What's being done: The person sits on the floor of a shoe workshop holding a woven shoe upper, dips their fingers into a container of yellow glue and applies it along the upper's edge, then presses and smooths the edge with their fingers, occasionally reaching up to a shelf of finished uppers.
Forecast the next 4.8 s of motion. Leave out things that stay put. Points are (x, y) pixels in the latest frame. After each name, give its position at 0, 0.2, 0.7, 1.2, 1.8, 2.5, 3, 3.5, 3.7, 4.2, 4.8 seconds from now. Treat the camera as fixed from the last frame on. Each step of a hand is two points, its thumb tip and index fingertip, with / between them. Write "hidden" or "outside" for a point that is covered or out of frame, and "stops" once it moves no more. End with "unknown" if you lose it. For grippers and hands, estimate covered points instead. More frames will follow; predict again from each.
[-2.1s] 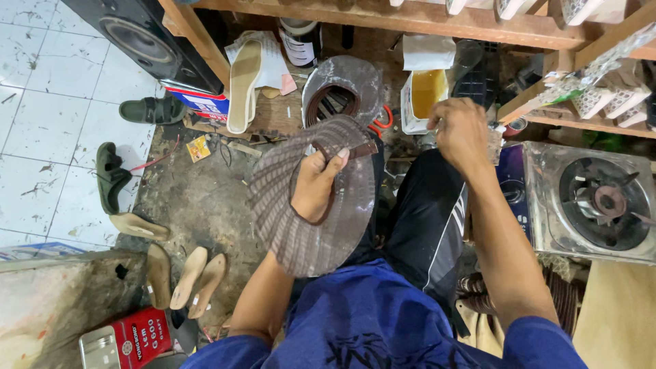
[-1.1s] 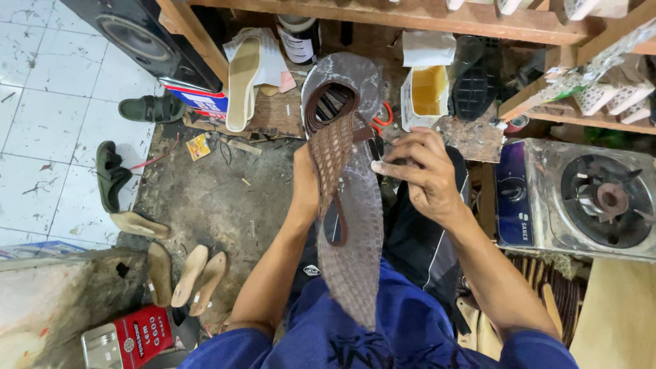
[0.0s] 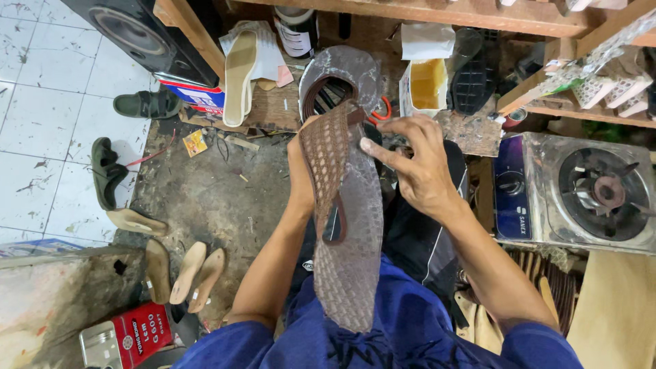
brown woven shoe upper: (343, 213) (337, 199) (340, 177) (342, 181) (336, 184) (330, 177) (326, 174) (311, 168) (310, 184) (313, 183) (310, 179)
left hand: (342, 142)/(338, 119) (336, 140)/(317, 107) (357, 175)/(362, 162) (358, 178)/(362, 149) (354, 176)/(364, 145) (347, 169)/(354, 139) (340, 160)/(343, 128) (338, 160)/(326, 121) (344, 175)/(345, 156) (347, 172)/(356, 169) (346, 163)/(358, 161)
right hand: (402, 154)/(366, 146) (393, 171)/(382, 143) (415, 102)/(427, 77) (428, 110)/(413, 118) (439, 172)/(383, 152) (429, 186)/(378, 161) (423, 192)/(383, 160) (426, 173)/(395, 153) (418, 105)/(425, 89) (435, 120)/(410, 126) (466, 170)/(390, 166)

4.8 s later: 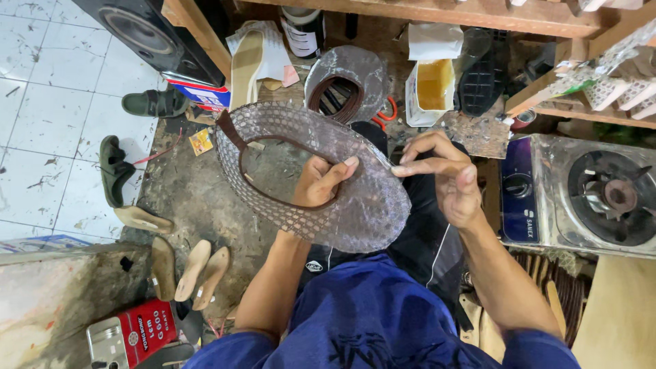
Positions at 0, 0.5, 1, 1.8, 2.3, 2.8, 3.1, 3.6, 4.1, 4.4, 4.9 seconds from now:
brown woven shoe upper: (316, 177) (300, 186) (306, 195) (308, 193) (306, 200) (315, 195) (316, 198) (321, 200) (315, 198) (313, 193) (310, 192)
left hand: (352, 162)/(364, 161) (341, 157)/(346, 147) (348, 177)/(359, 176) (349, 172)/(361, 178) (334, 163)/(347, 161) (343, 171)/(353, 173) (345, 178)/(354, 175) (352, 174)/(359, 167) (344, 167)/(350, 159) (336, 162)/(342, 164) (348, 182)/(355, 177)
right hand: (472, 171)/(396, 166) (459, 139)/(422, 134) (431, 97)/(441, 103) (483, 158)/(403, 161) (450, 182)/(395, 158) (428, 131)/(412, 119) (422, 96)/(433, 90) (452, 163)/(399, 144) (435, 193)/(388, 167) (431, 196)/(387, 176) (423, 96)/(435, 94)

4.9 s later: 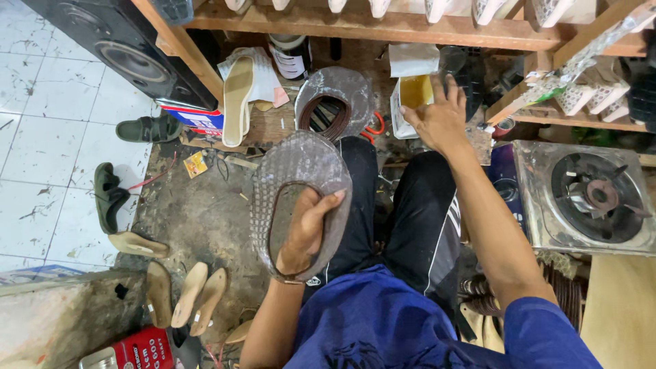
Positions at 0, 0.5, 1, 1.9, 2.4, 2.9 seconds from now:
brown woven shoe upper: (300, 205) (316, 196) (323, 197) (303, 183) (331, 180) (328, 171)
left hand: (337, 194)/(344, 188) (360, 187)/(358, 173) (354, 182)/(337, 191) (335, 183)/(332, 165) (348, 174)/(336, 179) (340, 166)/(330, 171)
right hand: (405, 109)/(416, 107) (426, 181)/(378, 162) (423, 205)/(376, 186) (417, 108)/(427, 113) (417, 203)/(369, 184) (405, 242)/(368, 202)

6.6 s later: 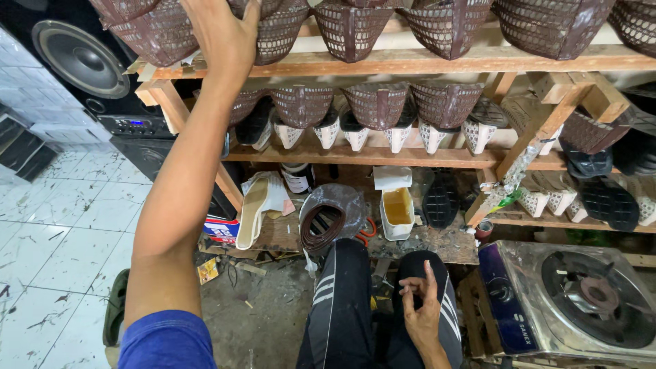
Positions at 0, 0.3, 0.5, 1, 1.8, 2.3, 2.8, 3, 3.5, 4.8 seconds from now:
brown woven shoe upper: (333, 217) (333, 217) (333, 217) (330, 218) (321, 217) (296, 213) (363, 259) (372, 273) (387, 289) (306, 274)
right hand: (407, 289)/(427, 261) (406, 289)/(427, 261) (406, 290)/(427, 262) (406, 294)/(426, 267) (406, 294)/(425, 266) (404, 291)/(425, 262) (401, 274)/(439, 239) (411, 284)/(446, 250) (431, 282)/(496, 261) (413, 232)/(400, 223)

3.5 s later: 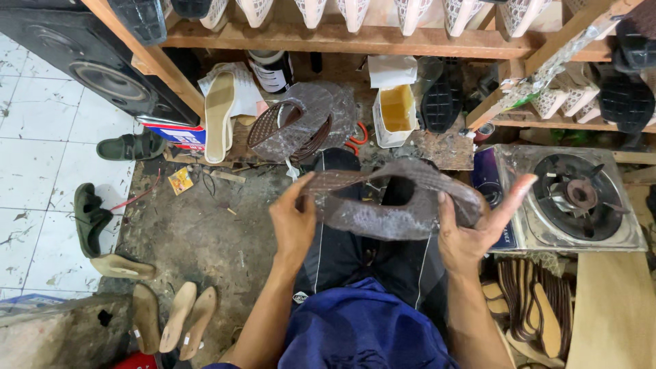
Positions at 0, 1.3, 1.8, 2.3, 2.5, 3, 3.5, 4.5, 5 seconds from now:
brown woven shoe upper: (390, 202) (299, 187) (289, 162) (291, 194) (312, 208) (321, 210) (305, 251) (329, 238) (329, 239)
left hand: (317, 198)/(316, 175) (334, 222)/(337, 204) (336, 202)/(343, 184) (323, 189)/(326, 172) (317, 186)/(314, 164) (313, 183)/(313, 167) (330, 192)/(334, 190) (319, 181)/(324, 174) (309, 178)/(312, 170)
right hand: (440, 194)/(524, 173) (413, 134)/(400, 123) (382, 191)/(356, 173) (387, 196)/(356, 190) (387, 196)/(355, 191) (388, 195)/(351, 194) (415, 134)/(396, 111) (374, 201)/(354, 196) (372, 202)/(352, 198)

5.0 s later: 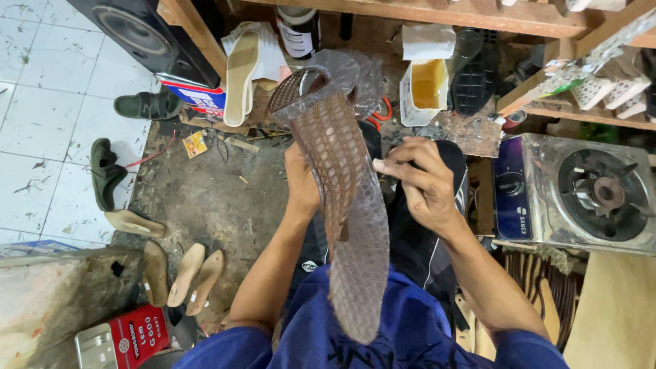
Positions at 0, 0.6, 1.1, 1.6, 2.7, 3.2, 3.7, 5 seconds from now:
brown woven shoe upper: (346, 210) (340, 181) (338, 186) (344, 186) (323, 181) (314, 179) (324, 180) (321, 206)
left hand: (333, 146)/(337, 138) (362, 166)/(365, 153) (351, 178)/(359, 171) (363, 177)/(372, 165) (346, 165)/(356, 153) (334, 158)/(342, 146) (340, 161)/(349, 146) (359, 185)/(371, 174)
right hand: (396, 176)/(377, 169) (380, 166)/(402, 113) (410, 102)/(421, 99) (418, 148)/(373, 133) (420, 177)/(374, 154) (421, 183)/(378, 155) (412, 182)/(373, 152) (446, 154)/(375, 159)

